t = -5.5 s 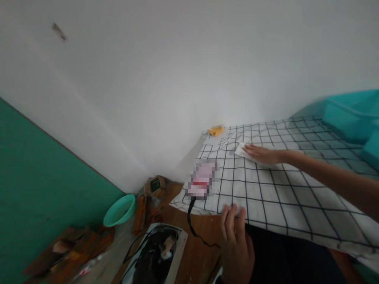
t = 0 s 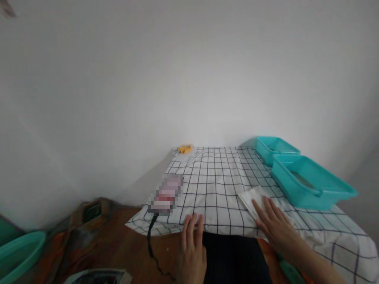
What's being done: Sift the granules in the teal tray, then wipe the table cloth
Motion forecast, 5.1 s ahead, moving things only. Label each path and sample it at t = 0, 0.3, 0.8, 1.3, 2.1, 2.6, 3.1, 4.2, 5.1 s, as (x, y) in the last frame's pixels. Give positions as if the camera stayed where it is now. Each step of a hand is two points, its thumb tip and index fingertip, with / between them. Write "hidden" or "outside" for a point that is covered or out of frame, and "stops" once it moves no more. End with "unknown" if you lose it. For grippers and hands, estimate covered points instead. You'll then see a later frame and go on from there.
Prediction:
white paper tissue: (255, 201) (213, 204) (247, 202) (226, 198) (262, 185) (251, 186) (227, 177) (246, 196) (241, 173)
right hand: (257, 222)/(252, 204) (220, 226)/(213, 206) (249, 224)/(245, 203) (229, 218)/(224, 201) (261, 199)/(257, 183) (249, 202)/(249, 187) (228, 191)/(221, 181) (250, 218)/(244, 199) (242, 188)/(234, 178)

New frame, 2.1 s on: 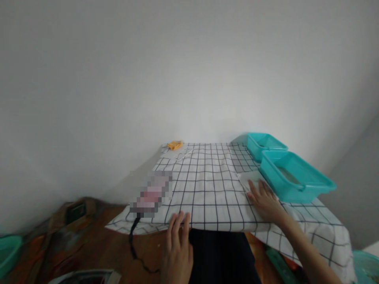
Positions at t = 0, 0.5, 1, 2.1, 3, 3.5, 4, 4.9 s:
white paper tissue: (250, 181) (240, 183) (216, 174) (234, 193) (231, 169) (237, 157) (220, 160) (184, 166)
right hand: (248, 195)/(246, 179) (237, 198)/(238, 183) (217, 187)/(211, 178) (237, 214)/(232, 195) (231, 184)/(224, 174) (234, 165)/(232, 157) unknown

